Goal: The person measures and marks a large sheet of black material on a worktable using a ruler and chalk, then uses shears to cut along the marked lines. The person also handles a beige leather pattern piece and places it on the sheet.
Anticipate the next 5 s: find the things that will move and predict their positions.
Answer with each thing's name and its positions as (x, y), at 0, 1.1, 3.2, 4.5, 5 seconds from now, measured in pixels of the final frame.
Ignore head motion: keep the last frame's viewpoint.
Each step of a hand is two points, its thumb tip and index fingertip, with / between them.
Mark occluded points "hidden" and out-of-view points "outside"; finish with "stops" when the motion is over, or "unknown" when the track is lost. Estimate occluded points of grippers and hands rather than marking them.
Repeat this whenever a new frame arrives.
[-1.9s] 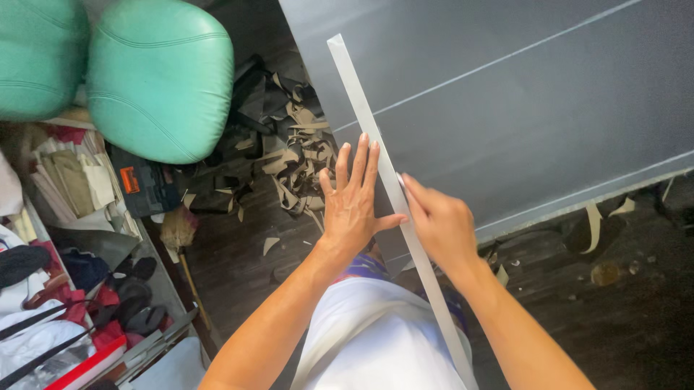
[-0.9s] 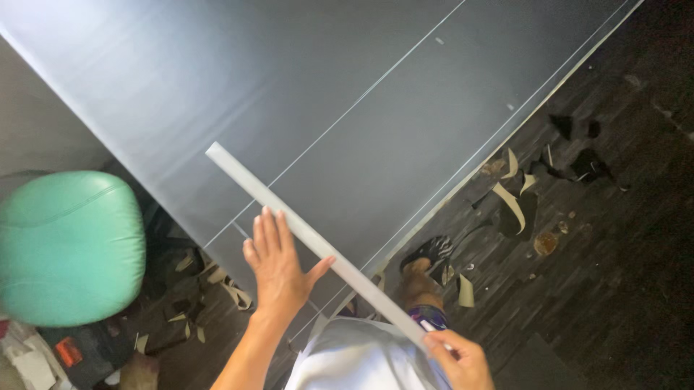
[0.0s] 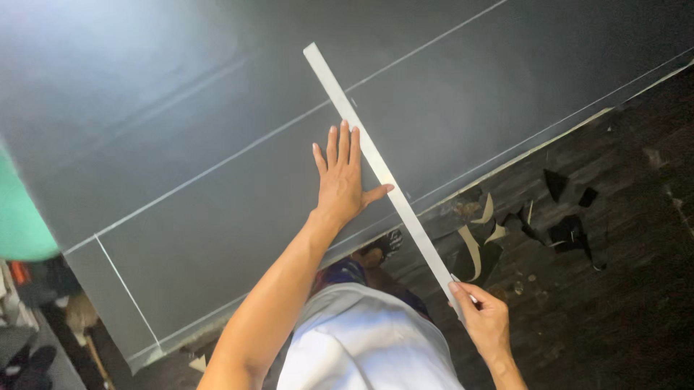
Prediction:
long metal ruler: (387, 182) (398, 171) (482, 211) outside outside
white chalk stick: (460, 284) (464, 280) (524, 252) (581, 73) (654, 43)
left hand: (393, 192)/(352, 130) (402, 183)/(362, 120) (402, 149)/(363, 103) (486, 153)/(443, 142) (410, 191)/(384, 183)
right hand: (453, 290)/(452, 285) (459, 285)/(456, 284) (527, 270)/(529, 254) (600, 79)/(585, 66) (666, 59)/(657, 44)

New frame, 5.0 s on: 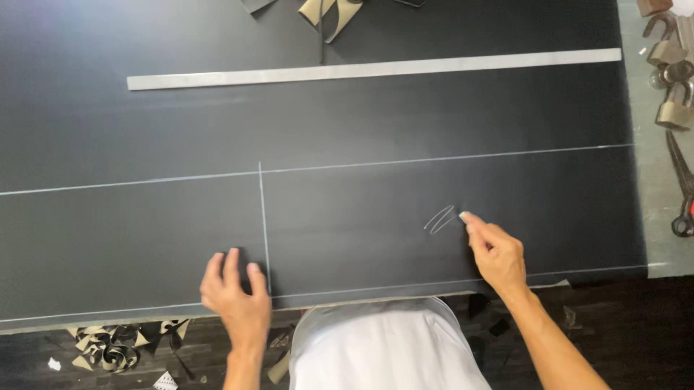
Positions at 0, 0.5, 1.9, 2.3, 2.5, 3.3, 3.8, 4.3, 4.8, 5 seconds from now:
white chalk stick: (463, 216) (451, 263) (308, 218) (188, 224) (193, 242) (210, 283) (238, 259) (261, 252) (552, 189) (646, 179)
left hand: (255, 269)/(234, 253) (175, 278)/(154, 272) (155, 287)/(137, 276) (135, 297)/(117, 280) (135, 297)/(115, 279) (132, 296)/(112, 279) (131, 287)/(114, 270) (129, 273)/(112, 264) (360, 128)/(347, 97) (450, 66)/(441, 29)
right hand: (468, 230)/(464, 217) (460, 265)/(455, 252) (324, 234)/(315, 220) (200, 244)/(185, 231) (211, 244)/(197, 232) (225, 281)/(212, 267) (239, 269)/(237, 261) (271, 267)/(262, 253) (542, 209)/(534, 191) (631, 193)/(624, 180)

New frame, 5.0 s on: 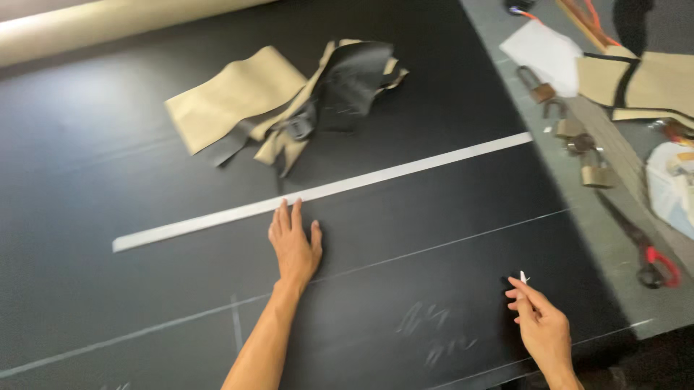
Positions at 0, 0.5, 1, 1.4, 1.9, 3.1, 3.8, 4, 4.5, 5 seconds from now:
white chalk stick: (524, 277) (608, 195) (668, 224) (663, 112) hidden hidden hidden hidden hidden (623, 217)
beige and black leather pattern piece: (640, 87) (640, 87) (640, 87) (640, 87) (629, 80) (612, 82) outside outside (489, 289) (501, 278)
left hand: (314, 226)/(296, 203) (327, 174)/(291, 157) (319, 149)/(293, 143) (437, 252)/(421, 235) (401, 309)/(386, 303) (411, 318)/(402, 309) (566, 220)/(567, 217) (663, 184)/(671, 166) (430, 320)/(407, 315) (419, 281)/(391, 285)
right hand: (516, 295)/(508, 280) (604, 215)/(596, 202) (659, 241)/(652, 226) (642, 141)/(653, 113) (645, 88)/(647, 95) (617, 98)/(622, 101) outside outside (619, 298)/(610, 295) (616, 246)/(615, 223)

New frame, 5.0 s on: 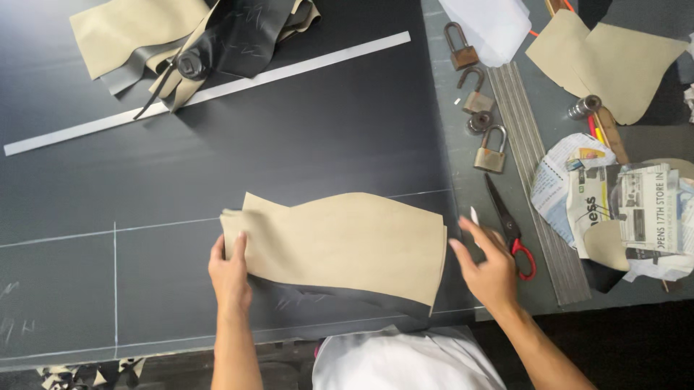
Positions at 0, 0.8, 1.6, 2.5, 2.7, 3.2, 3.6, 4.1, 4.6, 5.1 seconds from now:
white chalk stick: (474, 216) (445, 220) (449, 229) (459, 254) (459, 253) (459, 251) (459, 250) (444, 240) (484, 310) (354, 232)
beige and black leather pattern piece: (342, 249) (324, 256) (344, 252) (344, 250) (359, 250) (356, 246) (344, 247) (290, 277) stops
black tape measure: (191, 64) (191, 64) (191, 64) (191, 64) (191, 64) (191, 64) (191, 64) (191, 64) (200, 60) (322, 273)
left hand: (243, 235)/(229, 232) (235, 263)/(223, 250) (253, 255)/(239, 246) (238, 265)/(231, 252) (207, 266)/(159, 258) (259, 244)/(246, 230) (233, 250)/(213, 243) (174, 151)/(148, 133) (217, 69)/(191, 45) (328, 268)/(322, 252)
right hand: (453, 245)/(462, 221) (432, 246)/(434, 221) (428, 251)/(445, 228) (429, 258)/(448, 242) (428, 257)/(446, 240) (432, 257)/(446, 242) (427, 252)/(448, 230) (426, 256)/(438, 230) (464, 293)/(472, 279) (356, 254)/(350, 243)

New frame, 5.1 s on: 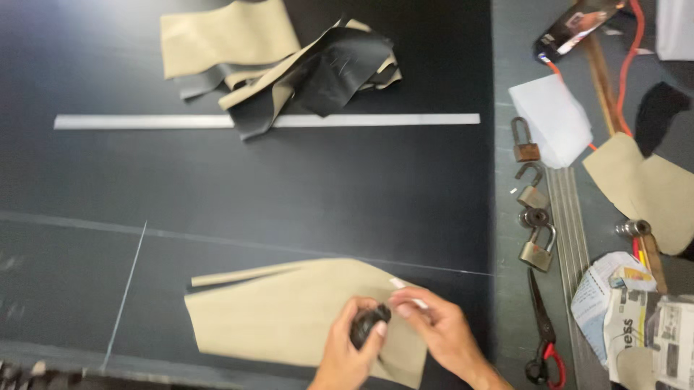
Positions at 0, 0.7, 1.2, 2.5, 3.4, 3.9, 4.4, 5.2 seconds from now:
white chalk stick: (406, 290) (500, 262) (473, 284) (423, 337) (422, 337) (422, 338) (439, 298) (518, 188)
black tape measure: (369, 325) outside outside outside outside outside outside (469, 292)
left hand: (375, 321)/(370, 302) outside outside outside outside outside (434, 380)/(431, 382) (458, 289)/(454, 293)
right hand: (404, 313)/(398, 299) (507, 285)/(502, 279) (481, 309)/(471, 290) (434, 349)/(427, 347) (434, 347)/(423, 346) (434, 349)/(424, 347) (451, 309)/(442, 307) (512, 190)/(504, 187)

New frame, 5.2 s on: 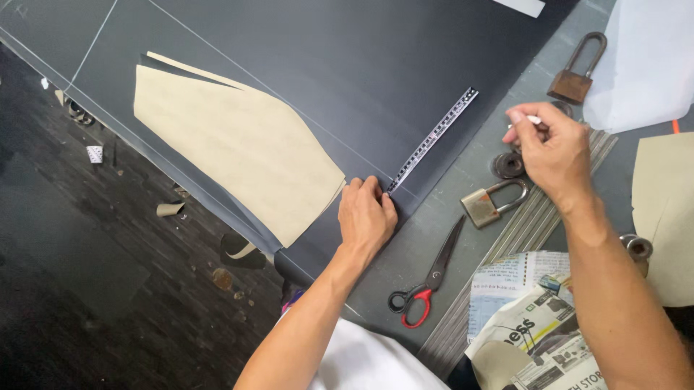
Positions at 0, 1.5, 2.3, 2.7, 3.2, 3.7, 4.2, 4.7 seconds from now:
white chalk stick: (528, 120) (518, 103) (526, 95) (520, 98) (507, 100) (501, 99) (498, 97) (509, 116)
black tape measure: (378, 198) (380, 201) (386, 197) (384, 199) (388, 198) (389, 199) (390, 193) (348, 185)
left hand: (385, 198)/(379, 199) (387, 200)/(381, 200) (392, 199)/(385, 198) (391, 199)/(384, 198) (394, 199)/(386, 199) (395, 199)/(388, 199) (394, 197)/(389, 197) (355, 184)/(350, 187)
right hand: (516, 118)/(512, 113) (514, 105)/(509, 96) (518, 100)/(513, 89) (516, 100)/(511, 90) (508, 100)/(502, 90) (499, 97)/(497, 90) (500, 97)/(497, 92) (512, 115)/(514, 112)

